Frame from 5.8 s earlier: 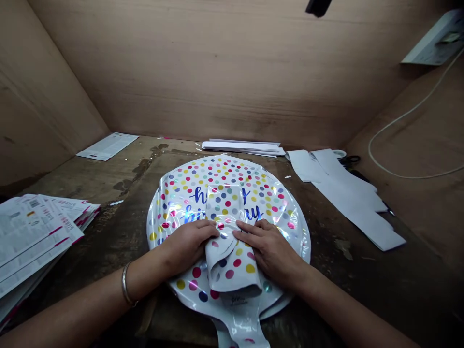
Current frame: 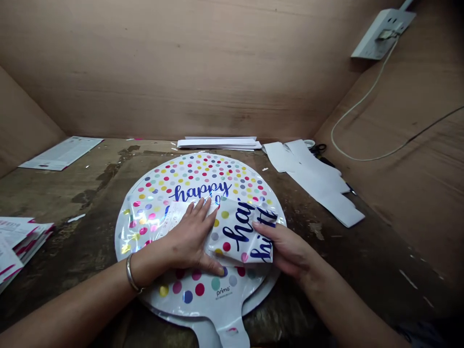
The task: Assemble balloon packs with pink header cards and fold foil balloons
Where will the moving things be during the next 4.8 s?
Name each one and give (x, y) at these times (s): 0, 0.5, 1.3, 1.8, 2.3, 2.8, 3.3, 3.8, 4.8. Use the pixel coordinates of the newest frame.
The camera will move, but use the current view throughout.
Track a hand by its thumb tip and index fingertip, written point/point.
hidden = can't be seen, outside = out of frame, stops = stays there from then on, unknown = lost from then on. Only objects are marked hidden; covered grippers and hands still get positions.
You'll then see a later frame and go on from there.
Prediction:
polka-dot birthday foil balloon: (245, 232) (250, 219) (260, 237) (244, 235) hidden hidden hidden hidden hidden
white printed card sleeve with pink header: (190, 228) (201, 232) (198, 230) (202, 235) (212, 241) (203, 240) (205, 240) (211, 226) (214, 220)
left hand: (218, 276)/(220, 209) (216, 273)/(223, 208) (208, 268)/(217, 203) (208, 271)/(217, 206) (215, 282)/(227, 210) (211, 285)/(229, 214) (204, 282)/(227, 235) (200, 263)/(206, 241) (201, 250)/(209, 229)
right hand: (249, 225)/(242, 216) (257, 215)/(248, 207) (261, 230)/(258, 228) (251, 229)/(266, 237) (239, 232)/(243, 237) (220, 253)/(221, 237) (242, 231)/(231, 220) (231, 256)/(221, 246) (219, 246)/(211, 249)

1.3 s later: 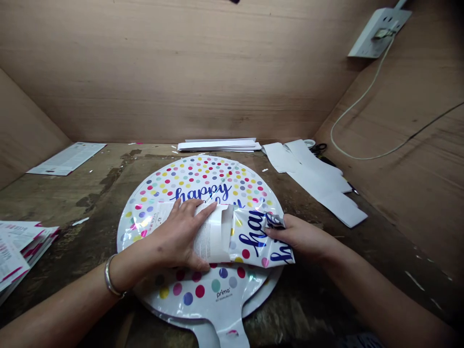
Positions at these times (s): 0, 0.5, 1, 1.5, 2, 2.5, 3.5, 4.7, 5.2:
polka-dot birthday foil balloon: (260, 238) (243, 236) hidden hidden hidden hidden hidden hidden hidden
white printed card sleeve with pink header: (197, 232) (202, 237) (212, 243) (202, 242) (205, 242) (210, 227) (213, 221) stops
left hand: (207, 269)/(216, 205) (208, 273)/(216, 208) (214, 284)/(225, 212) (210, 286)/(228, 216) (204, 284)/(226, 236) (200, 264)/(205, 243) (201, 251)/(209, 231) (205, 254)/(209, 230) (203, 255)/(209, 232)
right hand: (259, 231)/(257, 229) (250, 230)/(265, 238) (238, 234)/(242, 238) (219, 254)/(220, 239) (241, 232)/(231, 221) (230, 257)/(220, 248) (218, 248)/(210, 251) (218, 253)/(215, 262) (210, 242)/(207, 247)

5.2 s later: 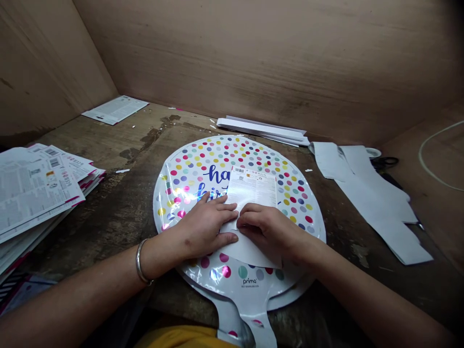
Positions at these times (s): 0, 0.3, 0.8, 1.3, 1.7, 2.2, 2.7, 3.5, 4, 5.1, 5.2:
white printed card sleeve with pink header: (252, 208) (252, 206) (254, 211) (254, 216) (259, 221) (255, 218) (260, 218) (257, 213) (255, 209) (259, 222) (245, 214)
white adhesive backing strip: hidden hidden hidden (271, 236) (317, 278) outside hidden hidden hidden hidden hidden
left hand: (234, 239)/(242, 217) (234, 238)/(243, 218) (235, 238)/(241, 215) (235, 239)/(241, 216) (235, 240)/(242, 217) (233, 239)/(240, 215) (233, 241)/(239, 221) (230, 245)/(238, 247) (234, 229)/(224, 192) (252, 249)/(237, 217) (245, 242)/(230, 211)
right hand: (243, 228)/(239, 231) (237, 226)/(232, 231) (249, 230)/(243, 230) (269, 231)/(270, 236) (301, 256)/(291, 249) (356, 310)/(357, 321) (272, 252)/(273, 221) (268, 251)/(259, 251) (262, 237)/(272, 239) (272, 256)/(260, 238) (279, 248)/(273, 231)

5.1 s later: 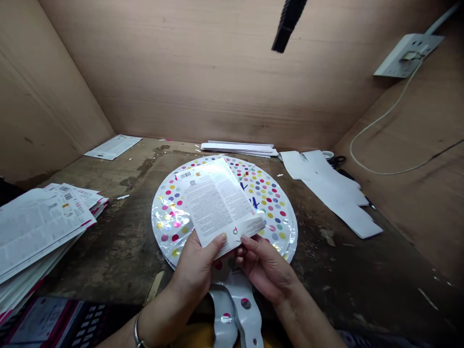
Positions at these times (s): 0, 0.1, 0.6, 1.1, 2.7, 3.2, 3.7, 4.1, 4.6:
white printed card sleeve with pink header: (219, 205) (212, 202) (220, 203) (223, 207) (111, 137) (122, 140) (111, 145) stops
polka-dot birthday foil balloon: (225, 215) (225, 215) (225, 215) (225, 215) (225, 215) (225, 215) (225, 215) (225, 210) (226, 205)
left hand: (228, 233)/(220, 217) (223, 230)/(215, 213) (224, 231)/(215, 215) (224, 231)/(213, 215) (111, 137)/(110, 135) (126, 151)/(123, 147) (159, 149)/(157, 148) (215, 284)/(227, 267) (219, 240)/(208, 242)
right hand: (242, 236)/(237, 229) (248, 231)/(248, 223) (238, 237)/(235, 222) (236, 238)/(233, 225) unknown

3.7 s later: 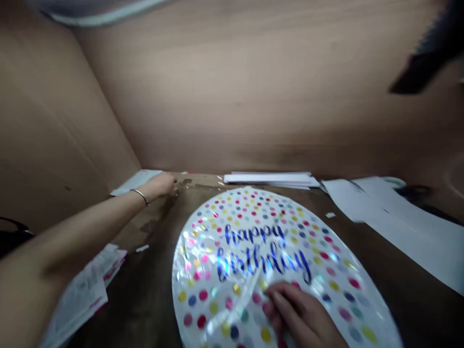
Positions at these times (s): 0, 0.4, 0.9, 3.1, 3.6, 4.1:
polka-dot birthday foil balloon: (265, 263) (262, 276) (264, 270) (261, 282) (268, 288) (260, 274)
left hand: (181, 188)/(180, 186) outside outside unknown

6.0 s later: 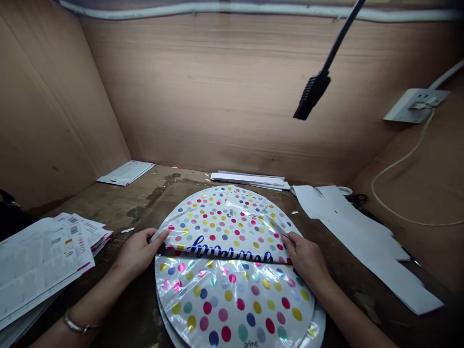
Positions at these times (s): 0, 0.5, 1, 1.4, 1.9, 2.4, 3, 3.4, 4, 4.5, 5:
polka-dot birthday foil balloon: (228, 227) (228, 230) (225, 234) (230, 233) (234, 229) (235, 228) (231, 285) (226, 291) (228, 240) stops
left hand: (168, 231)/(164, 241) (165, 240)/(161, 242) (244, 291)/(248, 261) (245, 292)/(249, 261) (176, 280)/(168, 249) (235, 273)/(237, 256) unknown
right hand: (284, 236)/(286, 245) (284, 238)/(288, 247) (255, 283)/(252, 251) (291, 269)/(285, 245) (268, 276)/(263, 251) (280, 270)/(269, 265) (284, 313)/(264, 277) (271, 289)/(259, 273) (268, 254)/(266, 260) (262, 248)/(268, 260) (263, 248)/(265, 257)

